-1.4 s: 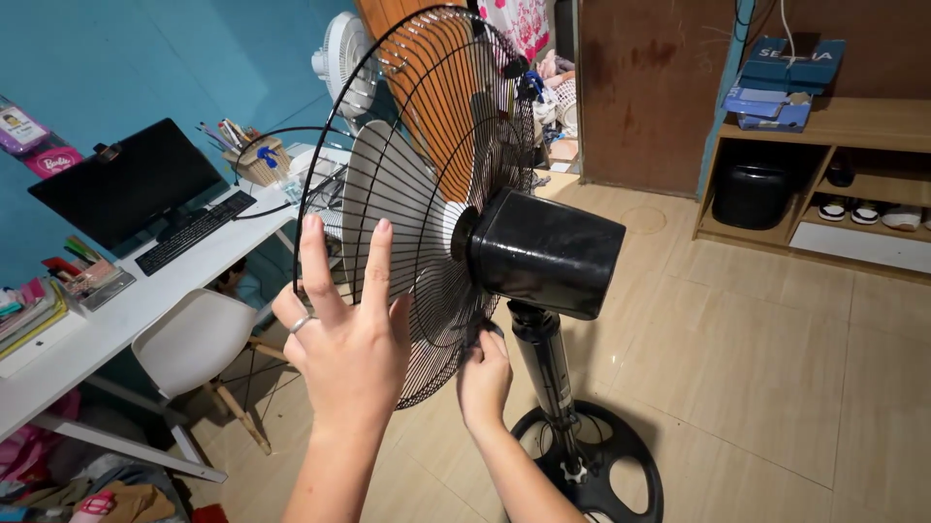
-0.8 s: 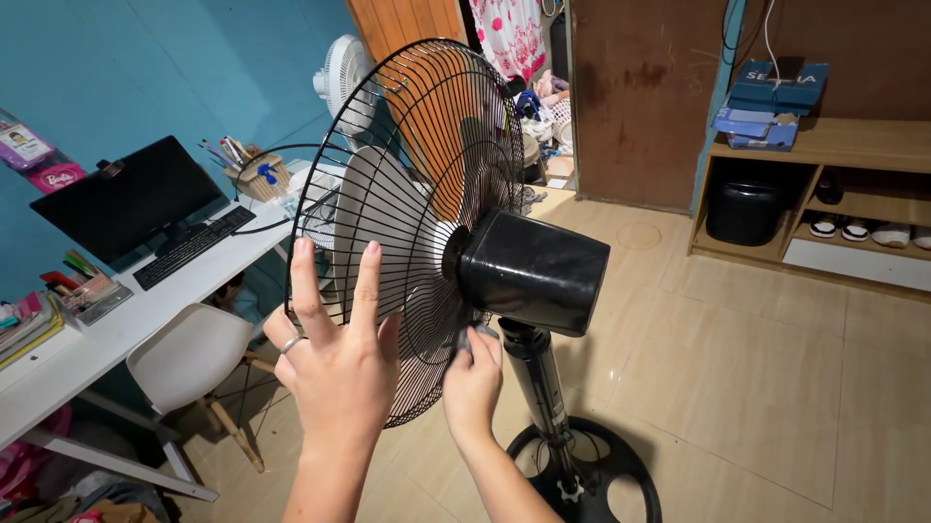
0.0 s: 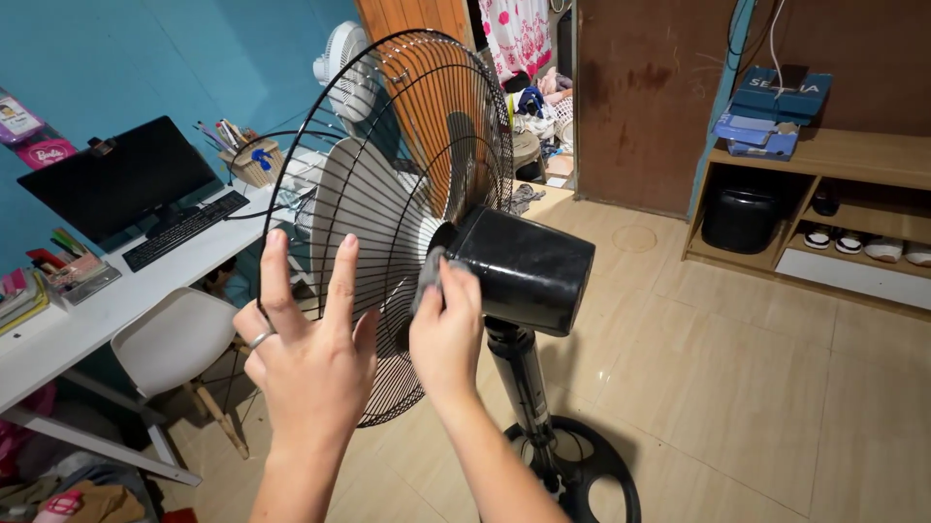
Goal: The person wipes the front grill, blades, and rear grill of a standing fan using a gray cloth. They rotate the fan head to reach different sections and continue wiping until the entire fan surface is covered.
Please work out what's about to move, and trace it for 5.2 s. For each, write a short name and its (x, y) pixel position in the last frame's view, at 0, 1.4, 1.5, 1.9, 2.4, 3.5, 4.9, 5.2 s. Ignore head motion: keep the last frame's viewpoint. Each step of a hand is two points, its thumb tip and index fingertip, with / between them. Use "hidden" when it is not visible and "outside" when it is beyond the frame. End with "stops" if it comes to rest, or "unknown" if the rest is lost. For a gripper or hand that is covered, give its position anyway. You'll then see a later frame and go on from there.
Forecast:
black standing fan: (465, 256) (450, 265) (435, 262) (462, 268) stops
gray cloth: (429, 279) (470, 210) (441, 260) (480, 207) (479, 202) (451, 352) (466, 325) (449, 326)
right hand: (434, 290)/(442, 263) (472, 250)/(456, 242) (454, 283)/(440, 275) (488, 222)/(469, 217) (491, 220)/(468, 211) (453, 359)/(457, 331) (458, 338)/(462, 314) (441, 363)/(447, 327)

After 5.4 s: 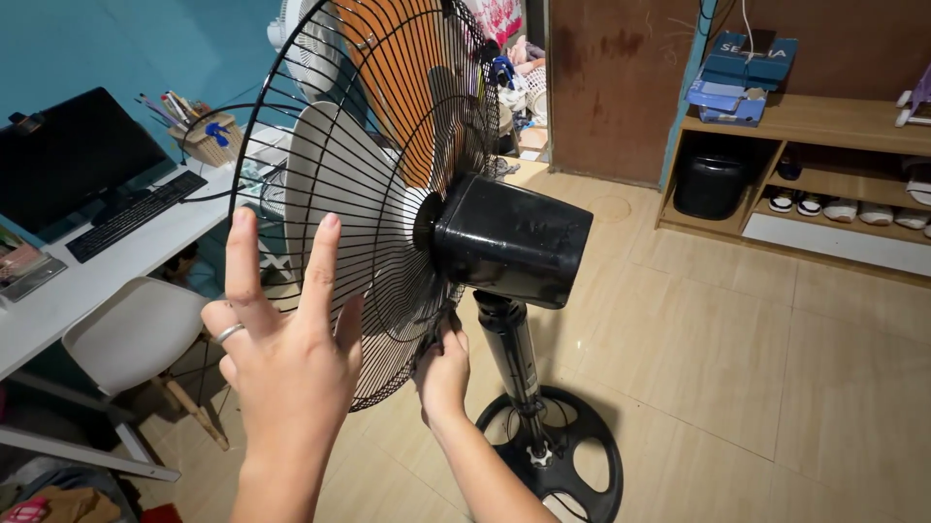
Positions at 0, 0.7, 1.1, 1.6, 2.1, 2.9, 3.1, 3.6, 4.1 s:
gray cloth: (441, 328) (422, 362) (403, 330) (405, 366) (429, 392) (475, 377) (490, 387) (512, 424) (557, 396)
left hand: (348, 309)/(338, 227) (347, 310)/(339, 223) (337, 314)/(327, 225) (336, 318)/(332, 228) (333, 322)/(325, 234) (468, 424)/(439, 384) (461, 398)/(455, 394) (461, 364)/(475, 370) (505, 393)/(494, 376)
right hand: (434, 350)/(436, 309) (429, 341)/(428, 339) (402, 364)/(398, 320) (423, 345)/(422, 316) (446, 383)/(437, 359) (494, 361)/(494, 340) (504, 362)/(513, 352) (541, 410)/(519, 394) (570, 334)/(547, 338)

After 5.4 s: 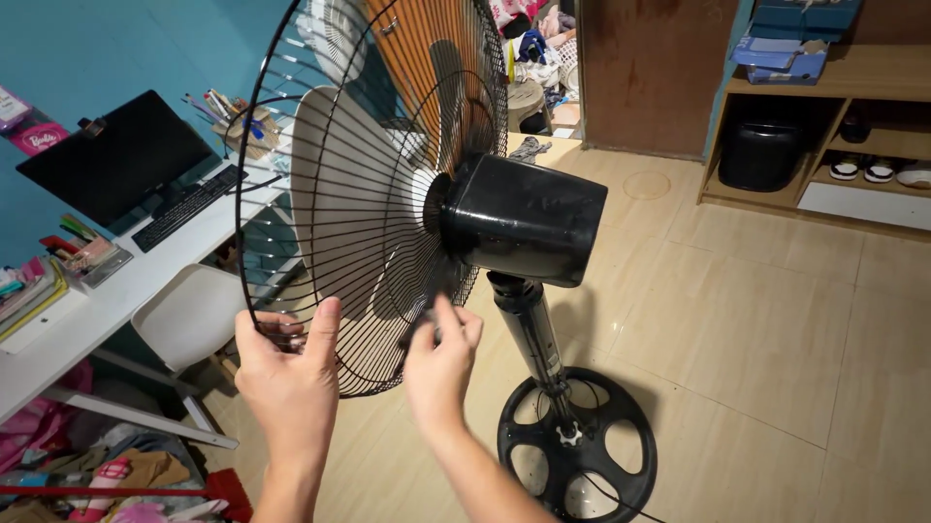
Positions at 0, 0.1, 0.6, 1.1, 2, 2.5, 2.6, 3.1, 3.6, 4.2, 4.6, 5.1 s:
gray cloth: (431, 308) (408, 307) (455, 312) (446, 302) (436, 303) (433, 307) (441, 281) (444, 280) (435, 276) (364, 357) (395, 372) (453, 355)
right hand: (429, 320)/(439, 294) (395, 344)/(404, 310) (450, 322)/(455, 307) (452, 325)/(449, 297) (428, 350)/(440, 297) (424, 338)/(439, 291) (440, 311)/(452, 269) (429, 317)/(441, 263) (438, 307)/(443, 264) (369, 415)/(359, 357) (407, 390)/(418, 333) (454, 367)/(463, 343)

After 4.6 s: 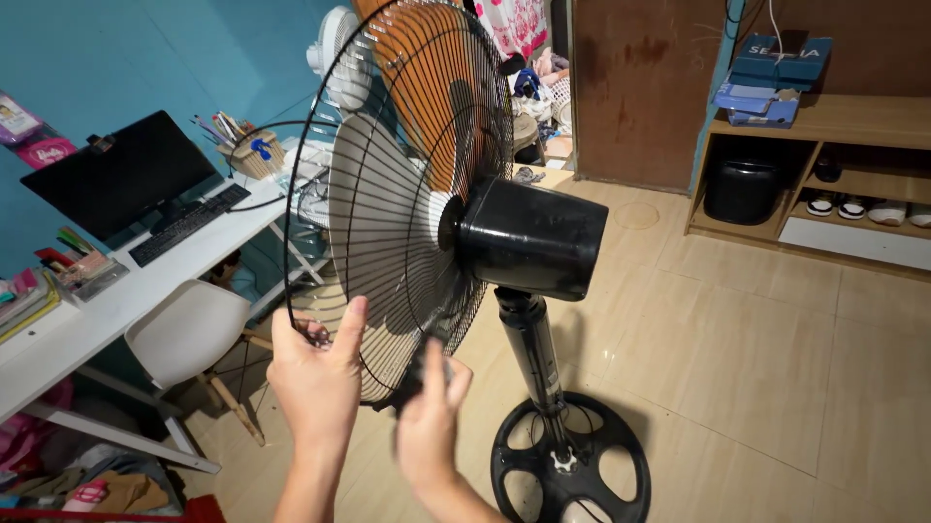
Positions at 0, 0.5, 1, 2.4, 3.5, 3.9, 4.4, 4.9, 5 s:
black standing fan: (471, 240) (463, 242) (460, 239) (463, 234) (513, 162) (529, 153) (526, 164) stops
gray cloth: (413, 378) (462, 367) (420, 386) (548, 293) (482, 61) (480, 96) (498, 120) (507, 118) (507, 118)
left hand: (357, 300)/(327, 324) (354, 299)/(315, 329) (351, 290)/(314, 315) (368, 319)/(270, 313) (468, 94)/(420, 38) (450, 44)/outside (441, 48)/(365, 14) (441, 53)/(366, 23) (442, 54)/(366, 10)
right hand: (424, 396)/(435, 340) (463, 378)/(471, 355) (426, 386)/(424, 366) (606, 308)/(568, 254) (498, 84)/(482, 45) (499, 140)/(482, 113) (510, 143)/(505, 137) (512, 132)/(507, 133) (514, 135)/(510, 136)

